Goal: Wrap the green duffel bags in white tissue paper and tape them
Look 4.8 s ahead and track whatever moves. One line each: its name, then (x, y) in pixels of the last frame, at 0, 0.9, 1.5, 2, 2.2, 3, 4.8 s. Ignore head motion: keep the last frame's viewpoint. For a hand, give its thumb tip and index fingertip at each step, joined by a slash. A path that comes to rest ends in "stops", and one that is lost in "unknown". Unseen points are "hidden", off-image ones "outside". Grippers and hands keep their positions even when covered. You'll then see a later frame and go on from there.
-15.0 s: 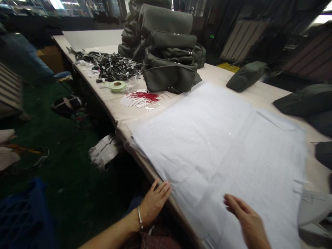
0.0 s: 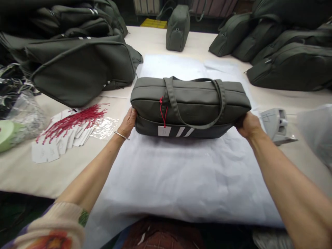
green duffel bag with white stripes and tag: (189, 108) (185, 123) (185, 120) (181, 123) (183, 124) (178, 138) (178, 138)
white tissue paper sheet: (187, 151) (187, 151) (187, 151) (187, 151) (187, 151) (187, 151) (183, 91)
left hand: (135, 107)/(138, 102) (126, 97)/(133, 102) (131, 108)/(133, 104) (132, 113)/(134, 112) (133, 112)/(135, 112) (125, 82)/(118, 61) (171, 61)/(175, 36)
right hand: (240, 107)/(233, 105) (250, 110)/(236, 108) (262, 113)/(247, 110) (251, 114)/(238, 112) (248, 114)/(235, 112) (258, 101)/(263, 86) (213, 63)/(216, 62)

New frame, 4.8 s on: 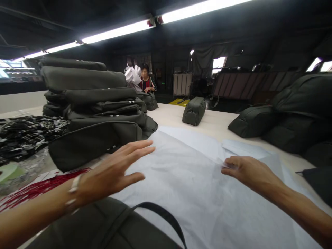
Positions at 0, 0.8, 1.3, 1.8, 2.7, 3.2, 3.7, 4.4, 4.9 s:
white tissue paper sheet: (187, 187) outside outside outside outside outside outside outside outside
left hand: (149, 172)/(159, 146) (13, 247)/(40, 240) (8, 224)/(27, 207) outside outside unknown

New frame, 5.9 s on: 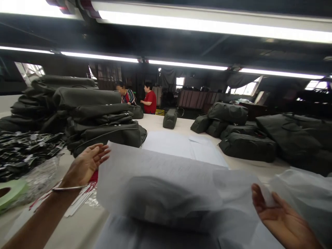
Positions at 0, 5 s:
left hand: (100, 148)/(104, 145) (167, 153)/(166, 156)
right hand: (270, 190)/(260, 187) (195, 157)/(203, 161)

